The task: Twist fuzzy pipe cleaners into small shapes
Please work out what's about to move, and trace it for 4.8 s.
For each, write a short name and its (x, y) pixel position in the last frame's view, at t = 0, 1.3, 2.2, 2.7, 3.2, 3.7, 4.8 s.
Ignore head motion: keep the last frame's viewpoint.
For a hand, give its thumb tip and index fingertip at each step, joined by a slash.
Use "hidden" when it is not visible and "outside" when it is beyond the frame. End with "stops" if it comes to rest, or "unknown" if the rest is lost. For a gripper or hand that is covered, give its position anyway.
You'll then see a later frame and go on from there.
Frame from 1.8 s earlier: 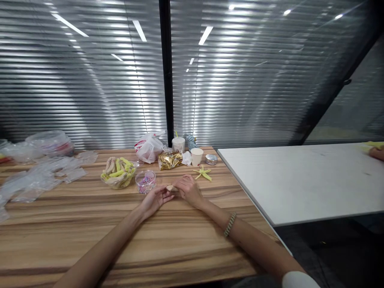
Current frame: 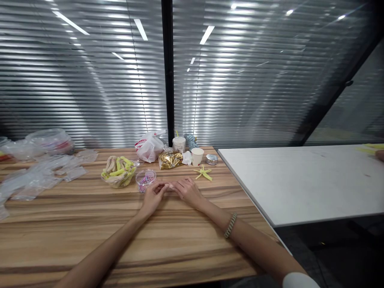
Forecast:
beige pipe cleaner bundle: (170, 186) (140, 163) (110, 166) hidden hidden hidden hidden
left hand: (170, 187)/(170, 185) (136, 169)/(135, 167) (116, 169)/(114, 169) (126, 169)/(126, 167) (149, 180)/(151, 175) (151, 180)/(152, 180) (155, 182)/(147, 196)
right hand: (174, 189)/(172, 185) (177, 186)/(173, 178) (176, 187)/(172, 183) (177, 188)/(173, 184) (177, 188)/(173, 184) (183, 181)/(178, 176) (267, 173)/(269, 173)

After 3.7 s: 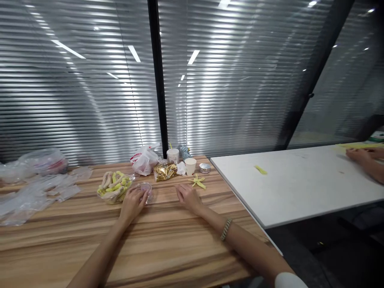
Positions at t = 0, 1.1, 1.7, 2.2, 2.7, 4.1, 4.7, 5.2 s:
yellow pipe cleaner bundle: (261, 170) (261, 170) (258, 168) (255, 172) (252, 176) (166, 194) (169, 197) (170, 198)
left hand: (147, 193)/(148, 193) (151, 195)/(144, 209) (153, 194)/(147, 206) (153, 194)/(150, 202) (148, 191)/(151, 190) (162, 201)/(166, 194) stops
right hand: (178, 191)/(173, 187) (257, 178)/(258, 178) (258, 173)/(258, 171) (260, 175)/(259, 176) (258, 179)/(259, 181) (169, 198)/(169, 202) (165, 203)/(165, 201) (167, 203)/(166, 204)

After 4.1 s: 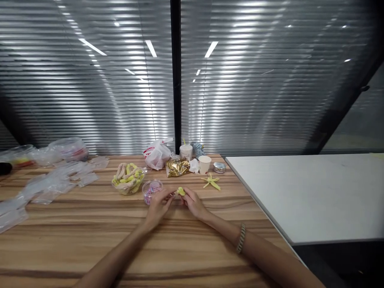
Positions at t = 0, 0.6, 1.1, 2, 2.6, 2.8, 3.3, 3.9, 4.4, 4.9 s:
yellow pipe cleaner bundle: (181, 192) (182, 195) (183, 196) (184, 195) (184, 194) (187, 191) (185, 193) (181, 187) (175, 196) (174, 198)
left hand: (173, 197)/(177, 191) (175, 197)/(175, 191) (175, 198)/(178, 192) (176, 198)/(179, 196) (179, 200)/(180, 201) (182, 203)/(181, 207) (177, 196)/(180, 192) (175, 196)/(175, 189) (176, 196)/(174, 190) (177, 199)/(177, 196)
right hand: (181, 195)/(181, 199) (177, 199)/(177, 198) (179, 200)/(177, 200) (180, 197)/(179, 199) (182, 196)/(181, 198) (184, 193)/(184, 196) (178, 193)/(180, 198) (181, 191)/(178, 188) (179, 199)/(173, 198) (180, 199)/(176, 198)

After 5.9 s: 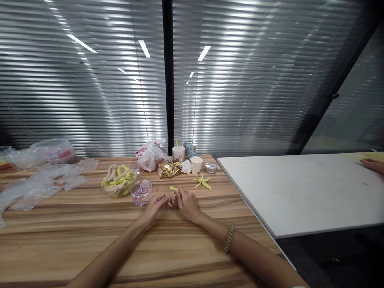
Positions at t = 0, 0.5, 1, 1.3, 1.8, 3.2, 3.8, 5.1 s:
yellow pipe cleaner bundle: (174, 190) (168, 202) (171, 198) (172, 198) (171, 195) (169, 200) (168, 193) (151, 180)
left hand: (171, 196)/(171, 204) (166, 197)/(168, 199) (167, 200)/(169, 199) (169, 201)/(170, 200) (168, 207)/(173, 201) (168, 199)/(167, 196) (167, 196)/(166, 190) (147, 182)/(145, 179)
right hand: (177, 193)/(177, 195) (174, 201)/(169, 199) (175, 200)/(171, 196) (177, 199)/(173, 198) (177, 198)/(173, 196) (171, 203)/(172, 202) (176, 196)/(173, 195) (174, 196)/(172, 190)

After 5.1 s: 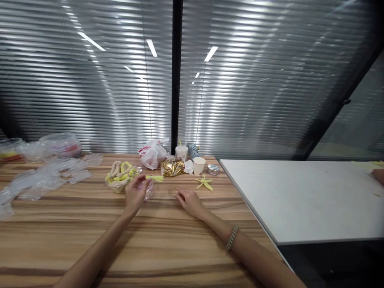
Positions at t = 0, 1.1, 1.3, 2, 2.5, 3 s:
yellow pipe cleaner bundle: (154, 178) (127, 169) (129, 169) hidden hidden hidden
left hand: (150, 180)/(148, 176) (136, 179)/(138, 178) (137, 180)/(139, 179) (136, 180)/(139, 180) (140, 178)/(142, 172) (152, 185)/(152, 184)

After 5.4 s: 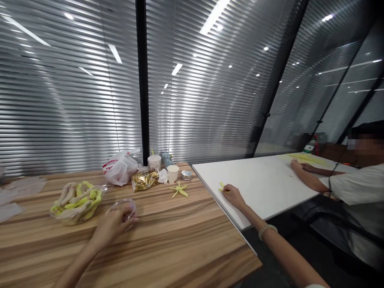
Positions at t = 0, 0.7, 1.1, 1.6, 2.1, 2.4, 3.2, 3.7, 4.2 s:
yellow pipe cleaner bundle: (222, 186) (219, 187) (200, 177) (148, 213) (154, 210) (153, 212) (156, 209) (157, 211) (161, 202)
left hand: (137, 217)/(133, 219) (133, 209)/(137, 203) (159, 237)/(167, 237) (145, 214)/(147, 206) (148, 217)/(148, 215) (150, 218)/(150, 213) (149, 216)/(148, 206) (146, 218)/(146, 207) (147, 217)/(142, 199)
right hand: (224, 191)/(224, 192) (220, 188)/(221, 189) (202, 178)/(203, 179) (150, 210)/(149, 215) (150, 221)/(146, 207) (149, 223)/(147, 209) (154, 216)/(155, 225) (154, 214)/(144, 218) (158, 205)/(150, 212)

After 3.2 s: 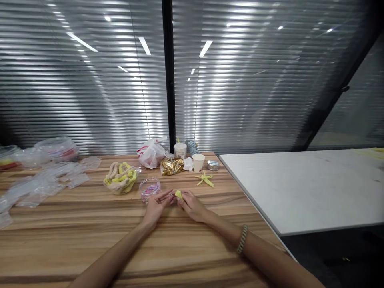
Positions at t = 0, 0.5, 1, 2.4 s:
yellow pipe cleaner bundle: (178, 194) (181, 198) (183, 188) (173, 201)
left hand: (174, 197)/(173, 189) (171, 198)/(172, 189) (172, 198)/(167, 181) (175, 207)/(168, 179)
right hand: (178, 198)/(179, 207) (178, 196)/(169, 198) (182, 189)/(175, 194) (178, 204)/(178, 202)

